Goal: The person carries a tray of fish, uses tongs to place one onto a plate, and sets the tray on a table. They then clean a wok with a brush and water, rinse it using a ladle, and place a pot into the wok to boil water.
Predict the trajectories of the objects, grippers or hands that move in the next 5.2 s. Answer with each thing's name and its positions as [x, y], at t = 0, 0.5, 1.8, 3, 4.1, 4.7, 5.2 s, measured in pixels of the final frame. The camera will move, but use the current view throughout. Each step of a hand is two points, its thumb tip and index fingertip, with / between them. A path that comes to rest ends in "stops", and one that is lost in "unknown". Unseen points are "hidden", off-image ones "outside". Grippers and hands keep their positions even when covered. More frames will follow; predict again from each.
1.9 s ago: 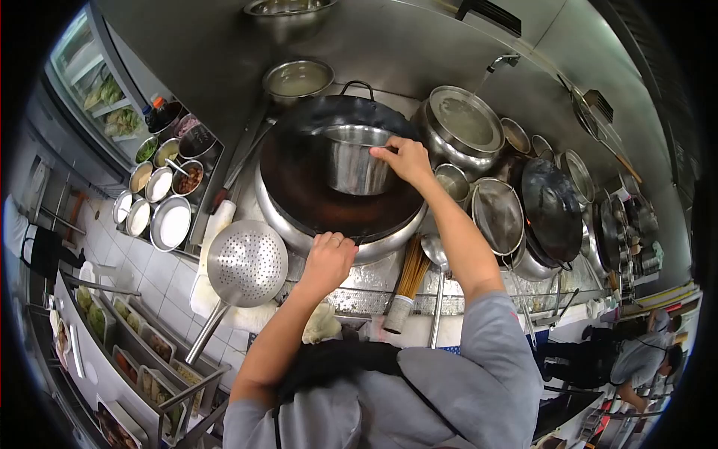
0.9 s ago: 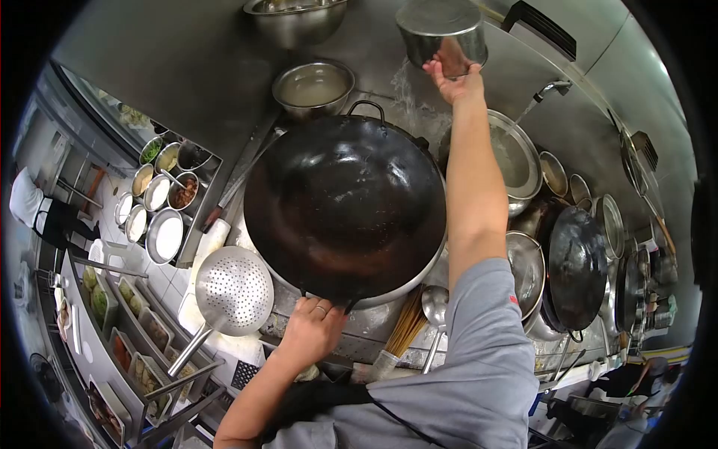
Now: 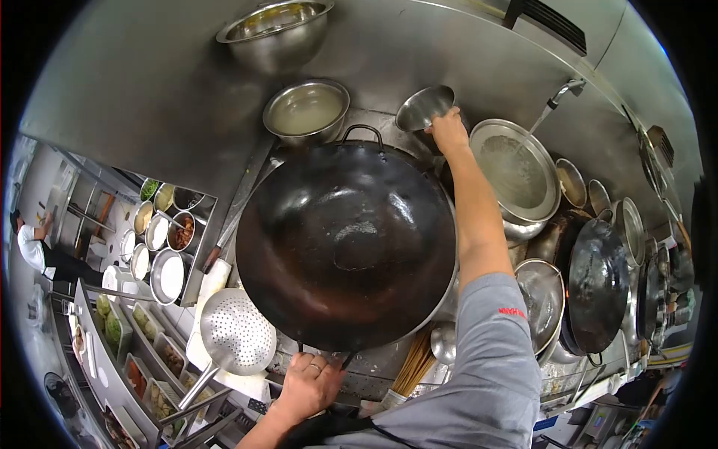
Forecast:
small stainless steel pot: [429, 116] [425, 127] [401, 147] stops
long steel ladle with wooden grip: [445, 350] [445, 350] [445, 350] [485, 319] [517, 139] [538, 179] [520, 169]
pale yellow cloth: hidden hidden [315, 384] hidden [300, 414] stops
large black wok: [346, 245] [344, 245] [337, 262] [337, 262] [339, 258] stops
left hand: [339, 376]/[339, 363] [338, 375]/[338, 363] [297, 409]/[300, 407] [304, 444]/[310, 433] [332, 378]/[323, 374] [333, 366]/[319, 367] [332, 366]/[319, 365]
right hand: [425, 127]/[438, 122] [440, 135]/[444, 135] [311, 404]/[317, 396] outside/[412, 442] [522, 147]/[526, 154] [534, 279]/[546, 259] [539, 190]/[541, 200]

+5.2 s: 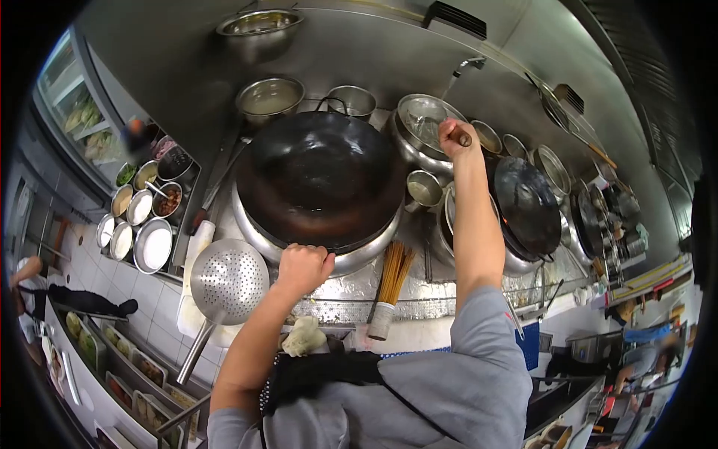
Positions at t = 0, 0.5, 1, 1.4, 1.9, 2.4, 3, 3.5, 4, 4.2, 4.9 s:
long steel ladle with wooden grip: [440, 128] [414, 89] [452, 144] [442, 129] [406, 82] [445, 125] [437, 132] [408, 86] [454, 137] [453, 156] [399, 84]
left hand: [332, 257]/[319, 262] [326, 256]/[311, 261] [299, 252]/[285, 256] [298, 251]/[285, 256] [298, 256]/[285, 257] [298, 258]/[285, 259] [364, 255]/[346, 260] [357, 256]/[341, 260] stops
right hand: [448, 116]/[451, 121] [414, 111]/[415, 114] [451, 176]/[459, 173] [452, 122]/[454, 126] [403, 96]/[406, 99] [456, 166]/[455, 163] [447, 123]/[450, 128] [408, 104]/[408, 107] [459, 166]/[463, 166] [453, 158]/[455, 158] [402, 109]/[401, 110]

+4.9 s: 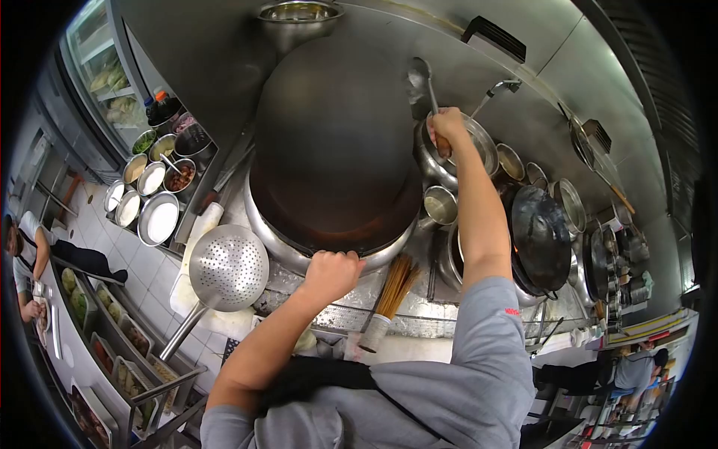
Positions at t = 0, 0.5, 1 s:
long steel ladle with wooden grip: [431, 95] [403, 132] [431, 127]
large black wok: [335, 185] [332, 183] [313, 193]
right hand: [430, 121]/[430, 122] [423, 147]/[422, 148] [450, 160]/[446, 157]

